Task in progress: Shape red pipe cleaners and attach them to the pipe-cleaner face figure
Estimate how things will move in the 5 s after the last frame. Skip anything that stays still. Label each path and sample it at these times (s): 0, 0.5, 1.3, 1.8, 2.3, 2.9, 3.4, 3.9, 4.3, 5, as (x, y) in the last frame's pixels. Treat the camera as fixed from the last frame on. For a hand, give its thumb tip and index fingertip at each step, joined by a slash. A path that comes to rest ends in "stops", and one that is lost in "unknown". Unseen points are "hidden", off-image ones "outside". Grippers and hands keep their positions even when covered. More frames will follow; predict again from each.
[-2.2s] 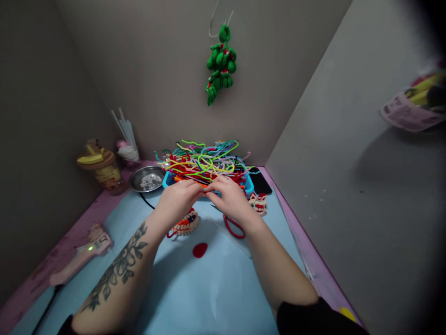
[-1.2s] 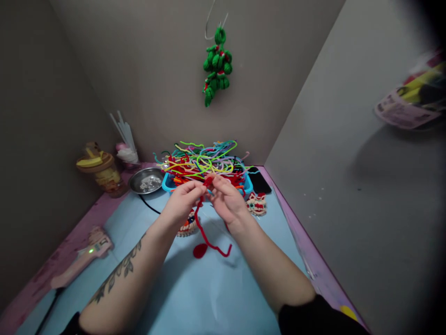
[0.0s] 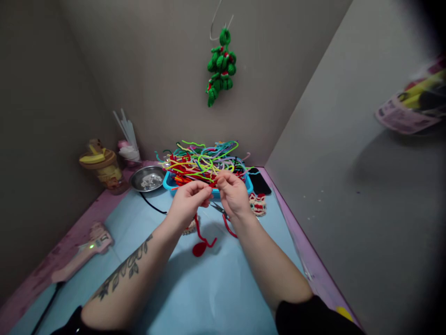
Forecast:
left hand: (214, 189)/(210, 192) (205, 193)/(207, 195) (211, 188)/(213, 188) (215, 192)/(216, 188) (208, 189)/(205, 195) (211, 192)/(211, 188) (206, 185)/(206, 187) (204, 185)/(204, 188) (212, 189)/(210, 189) (214, 194)/(207, 201)
right hand: (217, 177)/(216, 179) (209, 191)/(203, 190) (212, 182)/(213, 184) (215, 178)/(218, 181) (214, 177)/(211, 175) (213, 182)/(213, 188) (211, 184)/(211, 188) (211, 187)/(211, 192) (216, 181)/(215, 186) (217, 182)/(214, 184)

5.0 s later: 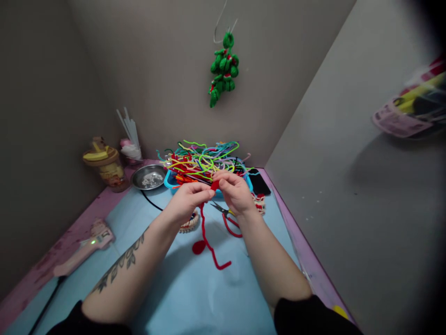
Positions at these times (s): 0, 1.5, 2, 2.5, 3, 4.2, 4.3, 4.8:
left hand: (216, 193)/(208, 199) (209, 192)/(211, 192) (208, 186)/(208, 186) (213, 186)/(213, 185) (207, 185)/(207, 188) (215, 190)/(214, 188) (216, 190)/(215, 189) (211, 190)/(207, 195)

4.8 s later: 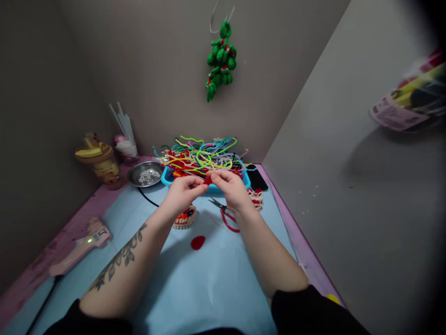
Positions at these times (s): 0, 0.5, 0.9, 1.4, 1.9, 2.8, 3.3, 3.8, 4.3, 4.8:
left hand: (209, 186)/(205, 191) (208, 184)/(208, 184) (206, 179)/(206, 184) (202, 189)/(201, 191) (206, 185)/(207, 185) (214, 185)/(215, 184) (209, 183)/(206, 190) (212, 186)/(205, 193) (211, 188)/(205, 194) (210, 189)/(203, 198)
right hand: (210, 175)/(208, 177) (214, 174)/(213, 180) (215, 173)/(213, 177) (206, 188)/(203, 189) (211, 179)/(211, 183) (216, 173)/(218, 177) (217, 172)/(214, 170) (215, 177)/(212, 174) (217, 177)/(215, 175) (218, 178)/(216, 180)

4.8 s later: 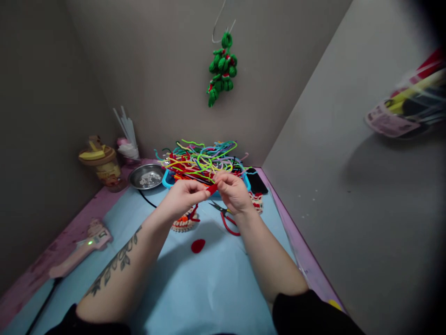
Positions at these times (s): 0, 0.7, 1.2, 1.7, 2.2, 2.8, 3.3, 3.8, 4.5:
left hand: (211, 193)/(204, 201) (206, 191)/(208, 189) (212, 187)/(210, 185) (202, 186)/(205, 187) (203, 186)/(205, 187) (212, 189)/(213, 188) (217, 190)/(216, 189) (213, 189)/(210, 193) (202, 193)/(204, 196)
right hand: (219, 182)/(217, 183) (212, 186)/(211, 191) (215, 180)/(216, 182) (207, 186)/(206, 185) (209, 186)/(210, 186) (215, 179)/(217, 179) (215, 178)/(222, 180) (218, 174)/(216, 177) (206, 192)/(201, 191)

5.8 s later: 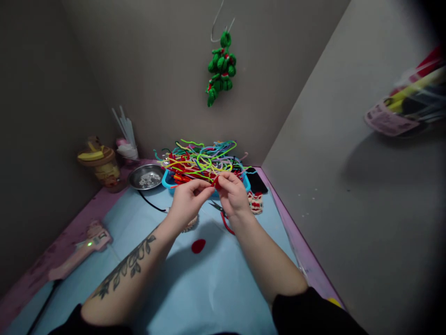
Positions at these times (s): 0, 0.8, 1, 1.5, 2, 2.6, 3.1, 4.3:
red pipe cleaner: (217, 184) (211, 182) (213, 185) (213, 190) (214, 192) (208, 188) (211, 186) (208, 188)
left hand: (214, 189)/(213, 189) (209, 185)/(206, 189) (212, 189)/(206, 194) (211, 193)/(206, 198) (211, 195)/(207, 198) (205, 191)/(205, 193) (206, 187)/(207, 186) (206, 189)/(206, 192)
right hand: (218, 178)/(220, 179) (218, 174)/(215, 173) (218, 177)/(215, 177) (220, 182)/(216, 183) (219, 182)/(216, 186) (210, 187)/(211, 191) (215, 184)/(217, 188) (211, 187)/(209, 189)

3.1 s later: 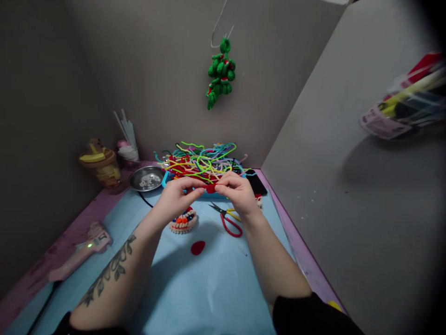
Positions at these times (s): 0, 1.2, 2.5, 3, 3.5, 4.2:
left hand: (205, 189)/(206, 188) (206, 191)/(205, 194) (214, 187)/(214, 195) (216, 189)/(212, 193) (206, 182)/(202, 189) (217, 190)/(212, 184)
right hand: (215, 186)/(216, 190) (210, 189)/(209, 191) (215, 182)/(217, 187) (216, 181)/(216, 185) (224, 169)/(218, 171) (220, 179)/(221, 183)

